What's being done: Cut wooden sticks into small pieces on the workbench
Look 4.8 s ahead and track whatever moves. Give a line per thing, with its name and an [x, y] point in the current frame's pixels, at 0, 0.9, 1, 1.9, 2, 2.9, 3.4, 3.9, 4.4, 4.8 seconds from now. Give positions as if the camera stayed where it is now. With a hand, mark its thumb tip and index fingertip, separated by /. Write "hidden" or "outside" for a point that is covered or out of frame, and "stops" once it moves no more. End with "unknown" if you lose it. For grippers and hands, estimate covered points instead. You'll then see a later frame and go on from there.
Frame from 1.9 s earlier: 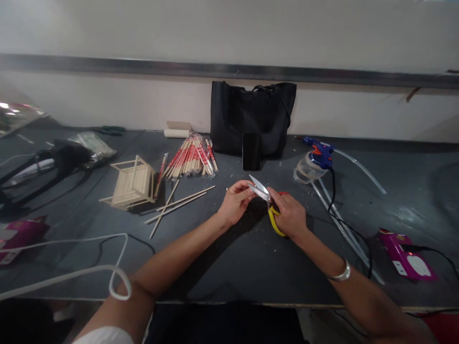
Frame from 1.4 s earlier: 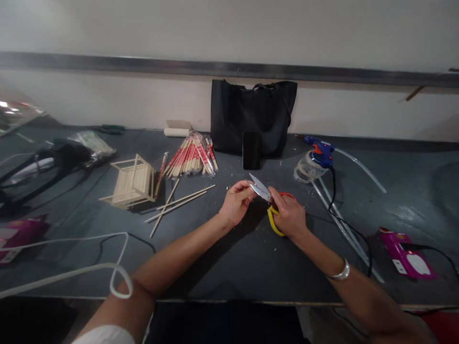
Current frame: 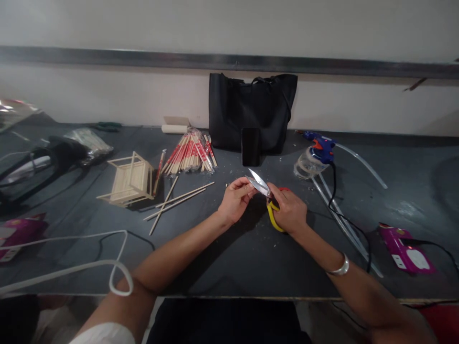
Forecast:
scissors with yellow and red handles: [270, 198] [271, 199] [271, 199] [280, 192] [279, 192] [278, 194] [274, 196] [271, 200] stops
left hand: [259, 183]/[250, 182] [259, 184]/[250, 184] [258, 184]/[250, 184] [241, 182]/[244, 181] [239, 183]/[245, 184] [247, 197]/[250, 197] [253, 184]/[252, 185] [258, 183]/[255, 183] stops
right hand: [270, 198]/[266, 185] [272, 197]/[267, 185] [274, 197]/[267, 185] [277, 190]/[277, 181] [277, 190]/[276, 181] [275, 192]/[272, 183] [272, 194]/[269, 182] [270, 198]/[263, 184] [271, 200]/[263, 188] [272, 202]/[265, 189]

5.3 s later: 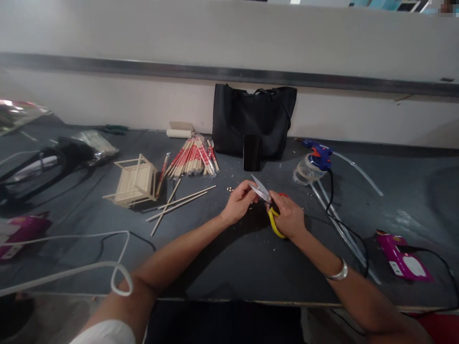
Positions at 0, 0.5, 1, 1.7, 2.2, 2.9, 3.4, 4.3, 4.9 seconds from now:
scissors with yellow and red handles: [270, 204] [269, 204] [271, 202] [271, 203] [270, 204] [270, 204] [270, 205] [270, 203] [280, 196]
left hand: [262, 189]/[257, 191] [261, 189]/[256, 194] [258, 187]/[256, 193] [259, 188]/[255, 192] [259, 188]/[257, 192] [260, 187]/[256, 192] [259, 187]/[256, 192] [259, 187]/[255, 193] [248, 192]/[247, 196]
right hand: [269, 204]/[266, 192] [269, 205]/[264, 195] [268, 201]/[266, 190] [267, 203]/[264, 190] [266, 204]/[263, 192] [266, 204]/[263, 193] [270, 205]/[264, 194] [267, 204]/[264, 193] [274, 195]/[275, 189]

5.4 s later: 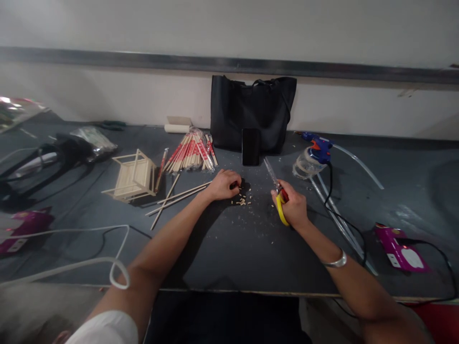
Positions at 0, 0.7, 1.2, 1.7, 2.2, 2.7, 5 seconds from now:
scissors with yellow and red handles: [278, 191] [277, 191] [276, 192] [267, 199] [271, 198] [287, 202] [288, 208]
left hand: [236, 188]/[238, 188] [241, 196]/[241, 198] [251, 204]/[250, 206] [258, 184]/[252, 184] [253, 178]/[247, 182] [246, 177]/[242, 180] [249, 185]/[246, 189]
right hand: [273, 190]/[272, 183] [273, 191]/[272, 183] [271, 192]/[271, 183] [265, 200]/[260, 187] [267, 196]/[264, 185] [284, 206]/[282, 194] unknown

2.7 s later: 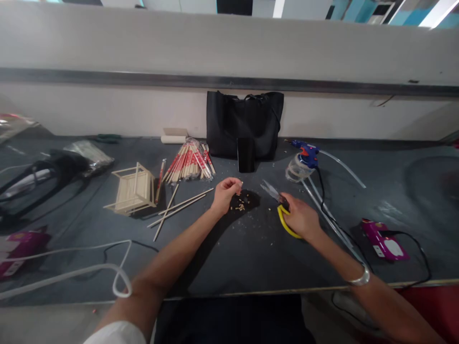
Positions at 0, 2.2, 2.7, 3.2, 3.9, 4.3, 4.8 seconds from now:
red and white zigzag cloth: hidden hidden hidden [305, 261] [281, 260] [280, 261] hidden
small wooden stick piece: [242, 183] [245, 191] [244, 189] [246, 190] [249, 192] stops
left hand: [243, 184]/[240, 187] [246, 192]/[243, 195] [246, 190]/[242, 192] [247, 191]/[243, 193] [248, 193]/[247, 195] stops

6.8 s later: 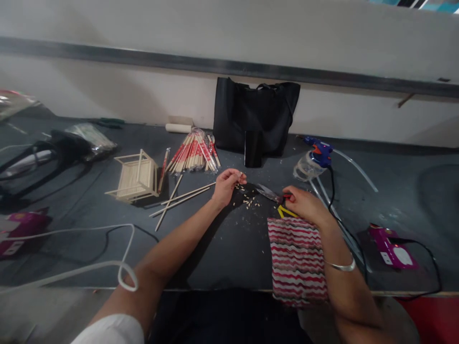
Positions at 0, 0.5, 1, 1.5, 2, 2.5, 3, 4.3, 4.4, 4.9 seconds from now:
scissors with yellow and red handles: [280, 202] [275, 195] [291, 182] [263, 194] stops
left hand: [243, 173]/[238, 176] [244, 173]/[239, 176] [249, 176]/[245, 173] [256, 184]/[250, 181] [255, 184]/[248, 182] stops
right hand: [286, 206]/[280, 196] [280, 202]/[274, 190] [276, 189]/[276, 171] [261, 195]/[258, 186] [260, 194]/[260, 184] [257, 194]/[259, 184] [259, 194]/[259, 184] [257, 195]/[258, 184] [256, 196]/[258, 184] [254, 197]/[257, 187]

